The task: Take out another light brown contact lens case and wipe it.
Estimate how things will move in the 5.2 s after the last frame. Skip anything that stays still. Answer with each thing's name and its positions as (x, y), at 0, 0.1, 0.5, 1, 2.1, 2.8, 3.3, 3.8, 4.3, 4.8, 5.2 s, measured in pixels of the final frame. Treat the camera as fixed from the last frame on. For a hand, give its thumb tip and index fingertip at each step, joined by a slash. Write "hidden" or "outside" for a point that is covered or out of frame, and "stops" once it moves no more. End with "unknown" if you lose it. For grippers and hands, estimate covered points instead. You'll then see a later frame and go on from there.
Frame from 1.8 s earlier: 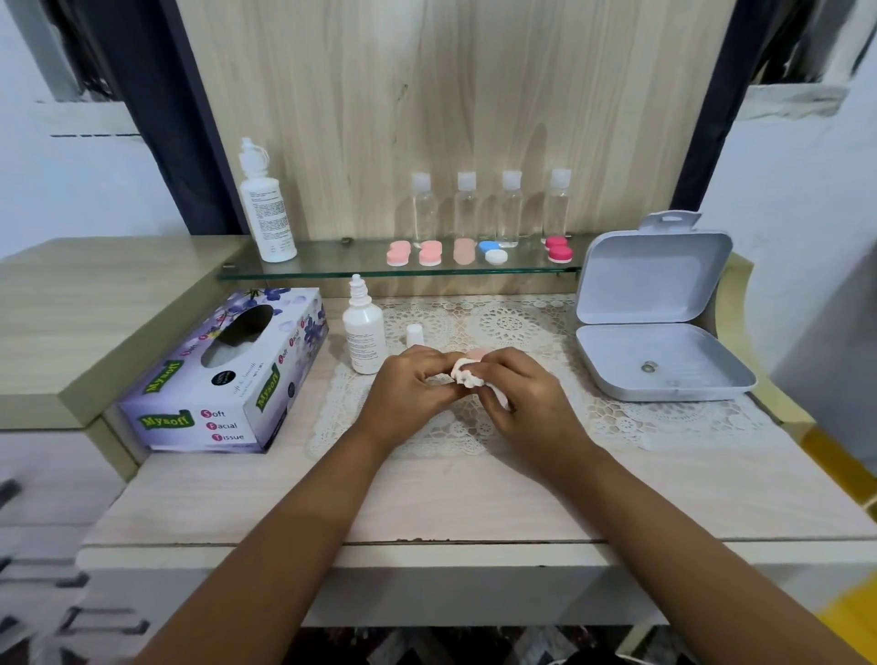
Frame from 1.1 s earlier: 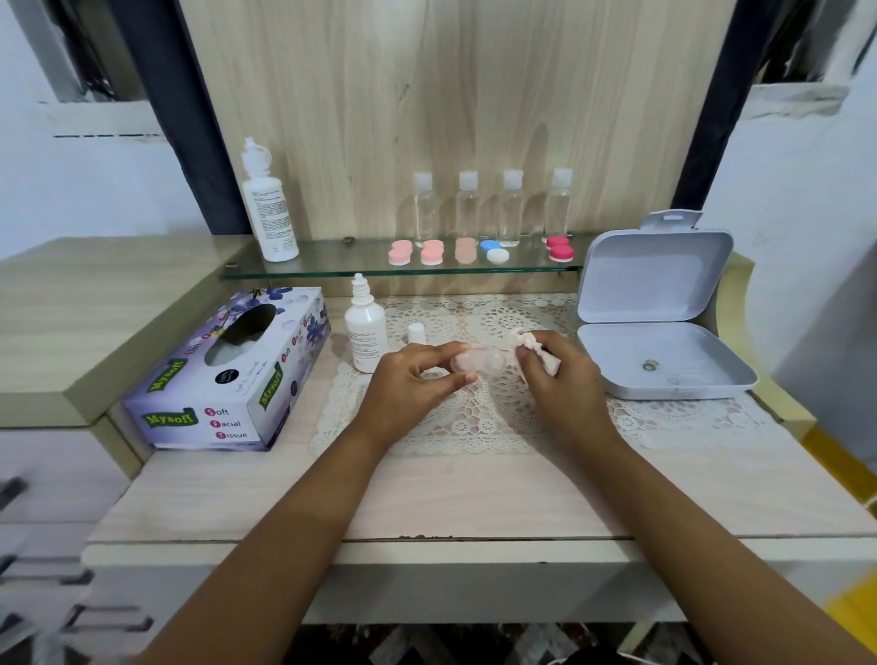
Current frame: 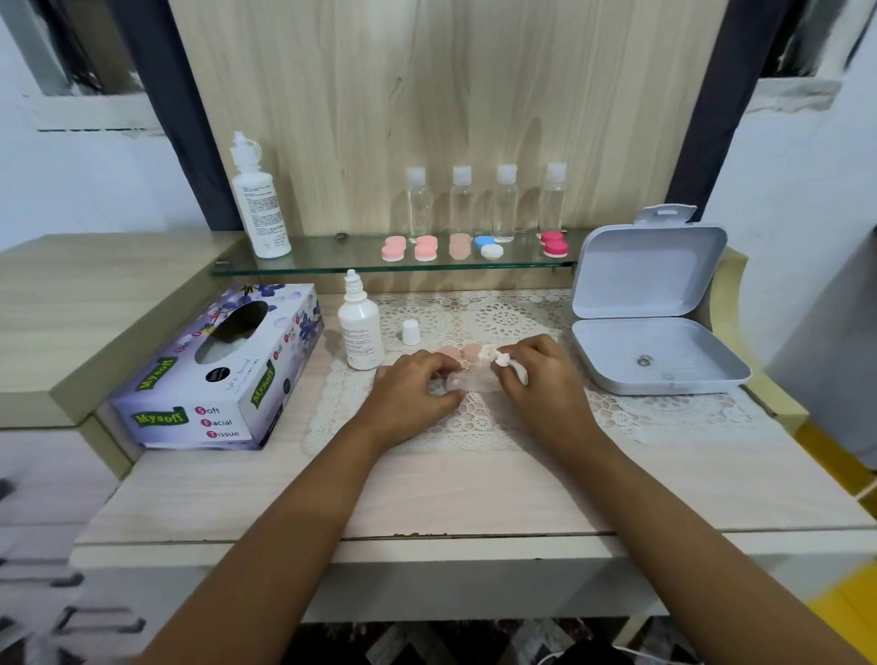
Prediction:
crumpled white tissue: (500, 358) (520, 357) (511, 372) (516, 370) (239, 446) outside outside outside hidden hidden hidden
left hand: (466, 387)/(461, 368) (465, 388)/(460, 363) (466, 390)/(456, 354) (448, 394)/(436, 364) (184, 514)/(198, 464) outside outside outside outside outside outside
right hand: (500, 360)/(496, 354) (515, 356)/(514, 344) (527, 370)/(520, 365) (537, 364)/(523, 358) (268, 438)/(259, 424) outside outside outside outside outside outside

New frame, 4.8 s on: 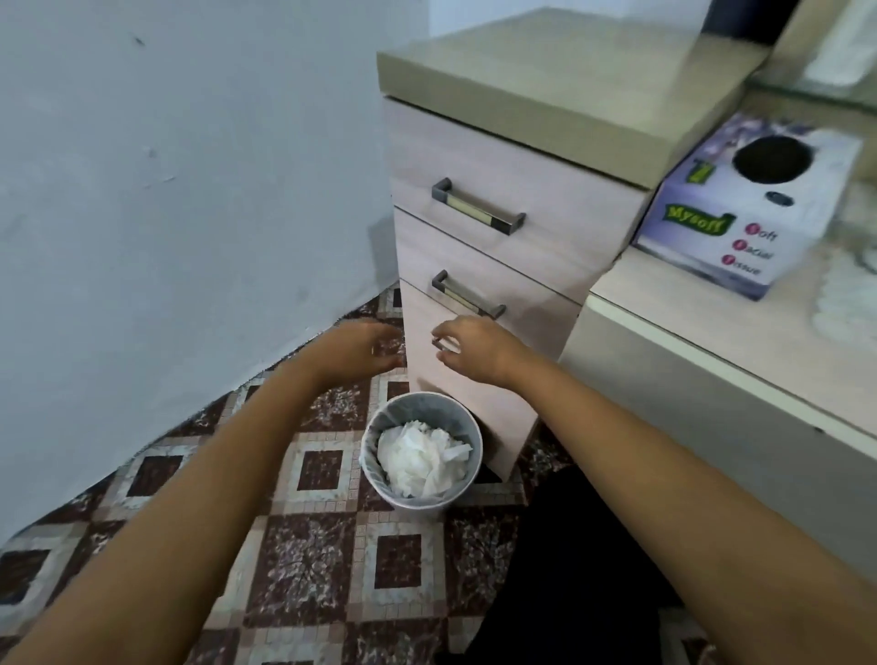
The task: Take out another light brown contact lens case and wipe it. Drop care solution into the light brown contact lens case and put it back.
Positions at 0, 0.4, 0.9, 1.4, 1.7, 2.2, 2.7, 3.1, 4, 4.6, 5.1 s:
left hand: (405, 357)/(406, 335) (440, 303)/(438, 268) (670, 244)/(671, 202) outside outside outside outside outside outside outside outside
right hand: (437, 350)/(433, 329) (473, 284)/(464, 253) (734, 238)/(711, 216) outside outside outside outside outside outside outside outside

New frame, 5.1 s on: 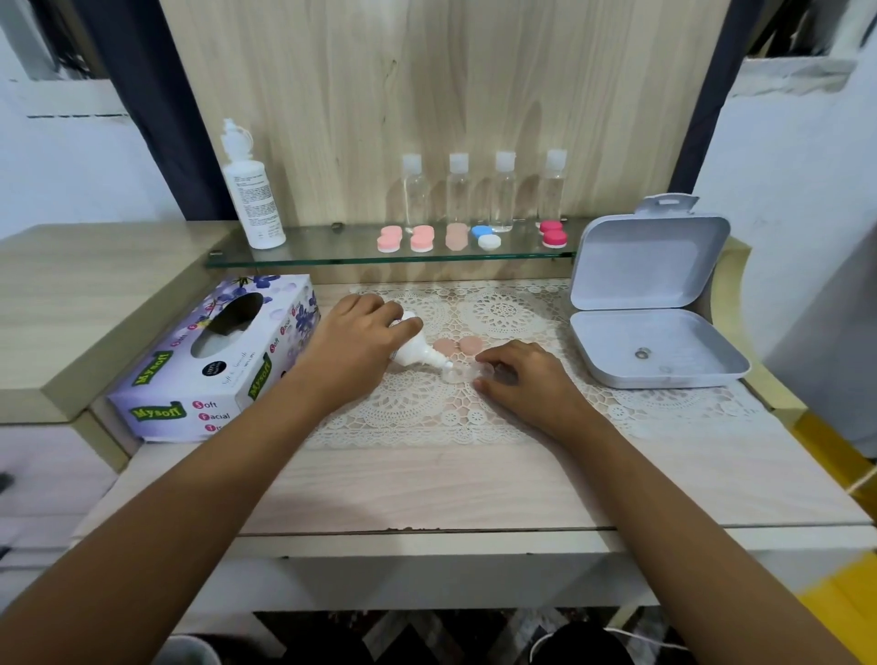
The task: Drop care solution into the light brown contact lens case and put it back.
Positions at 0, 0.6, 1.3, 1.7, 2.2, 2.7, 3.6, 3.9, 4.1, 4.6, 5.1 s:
small white solution bottle: (411, 348) (411, 348) (412, 348) (413, 344) (437, 345) stops
left hand: (376, 360)/(404, 328) (377, 349)/(406, 324) (376, 346)/(407, 322) (380, 355)/(401, 319) (406, 356)/(429, 320) (404, 349)/(434, 321) (406, 352)/(434, 322) (406, 348)/(435, 321) (406, 348)/(435, 322) (409, 351)/(436, 321) (417, 372)/(432, 325)

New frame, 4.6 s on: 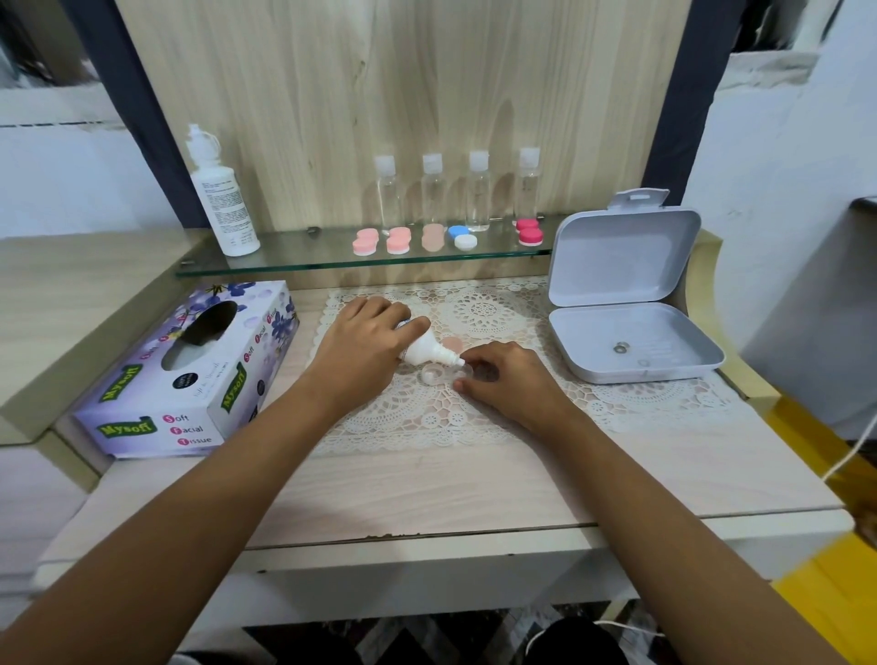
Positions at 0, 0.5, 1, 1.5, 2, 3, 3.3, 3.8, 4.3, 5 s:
light brown lens case cap: (423, 348) (423, 348) (423, 348) (423, 348) (423, 348) (423, 348) (420, 346) (431, 371) stops
small white solution bottle: (419, 347) (419, 346) (393, 325) (333, 321) stops
left hand: (388, 354)/(414, 323) (398, 375)/(411, 327) (408, 349)/(395, 305) (359, 322)/(328, 307) (353, 327)/(301, 294) (430, 353)/(428, 330) (431, 346)/(425, 341) (441, 377)/(437, 361) (434, 384)/(443, 356) (438, 381)/(449, 359)

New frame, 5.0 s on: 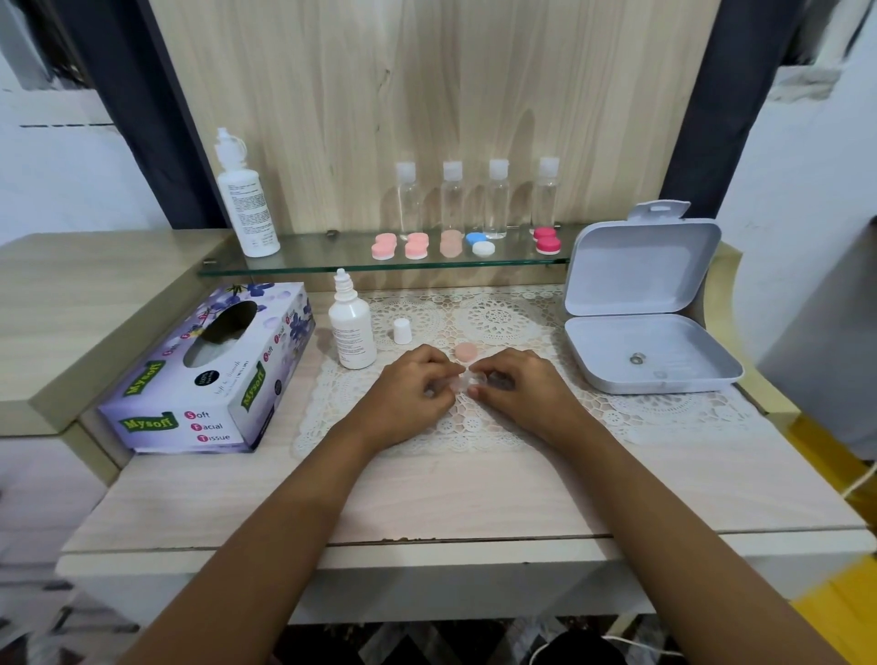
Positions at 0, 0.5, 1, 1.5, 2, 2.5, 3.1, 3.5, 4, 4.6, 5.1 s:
light brown lens case cap: (466, 351) (466, 351) (466, 351) (466, 351) (466, 351) (466, 351) (464, 351) (474, 349) (473, 376) stops
left hand: (453, 386)/(464, 365) (457, 384)/(454, 348) (459, 385)/(453, 357) (460, 387)/(453, 365) stops
right hand: (465, 383)/(466, 365) (465, 383)/(467, 365) (466, 383)/(466, 365) (466, 383)/(466, 364) (465, 383)/(464, 367) (473, 373)/(472, 352) (481, 355)/(454, 337) (472, 347)/(467, 334) (473, 380)/(467, 360) (460, 387)/(472, 367) (457, 385)/(471, 368)

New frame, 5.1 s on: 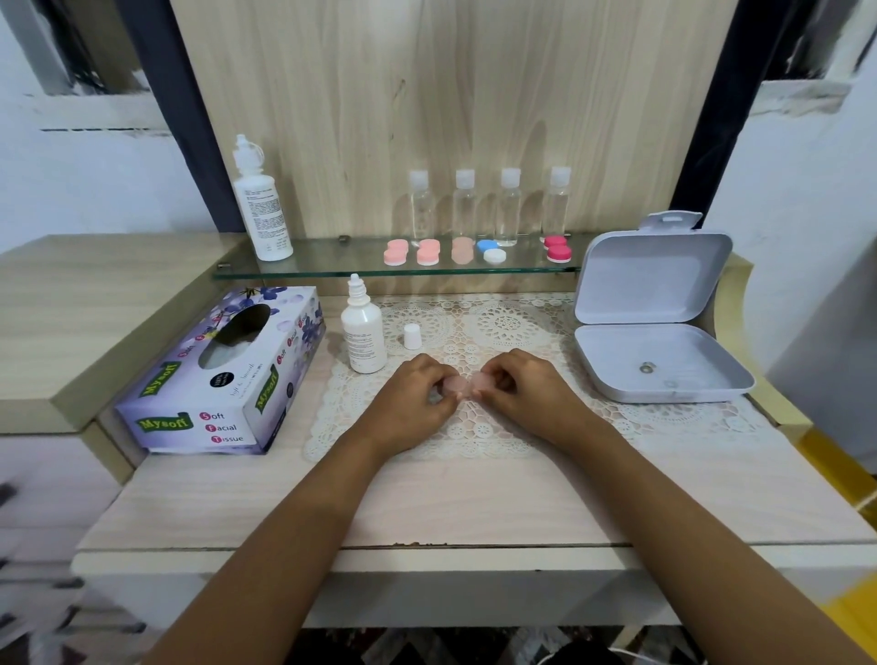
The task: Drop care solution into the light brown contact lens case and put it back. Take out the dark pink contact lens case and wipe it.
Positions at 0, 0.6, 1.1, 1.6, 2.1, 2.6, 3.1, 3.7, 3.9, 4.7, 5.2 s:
clear contact lens case base: (467, 391) (467, 390) (468, 391) (468, 390) (469, 391) (482, 365) (529, 252) (523, 252) (522, 252) (524, 254) hidden
light brown lens case cap: (454, 385) (454, 386) (454, 387) (455, 386) (454, 386) (470, 357) (522, 242) (520, 243) (519, 244) (522, 244) hidden
light brown lens case cap: (481, 383) (481, 383) (481, 386) (483, 385) (483, 385) (495, 364) (537, 253) (526, 252) (526, 254) (527, 254) hidden
dark pink contact lens case: (558, 248) (558, 248) (558, 248) (558, 248) (558, 248) (558, 248) (558, 248) (558, 248) (557, 247) (555, 244) (526, 245)
left hand: (462, 388)/(462, 372) (463, 388)/(464, 373) (464, 389)/(464, 372) (462, 389)/(463, 373) (461, 389)/(463, 375) (464, 388)/(451, 347) (464, 385)/(453, 352) stops
right hand: (467, 391)/(480, 375) (468, 390)/(478, 375) (470, 388)/(480, 378) (474, 386)/(480, 375) (476, 389)/(478, 378) (491, 367)/(494, 354) (529, 251)/(544, 255) (516, 250)/(541, 255) (515, 243)/(544, 248) (553, 250)/(563, 261) (522, 250)/(538, 248)

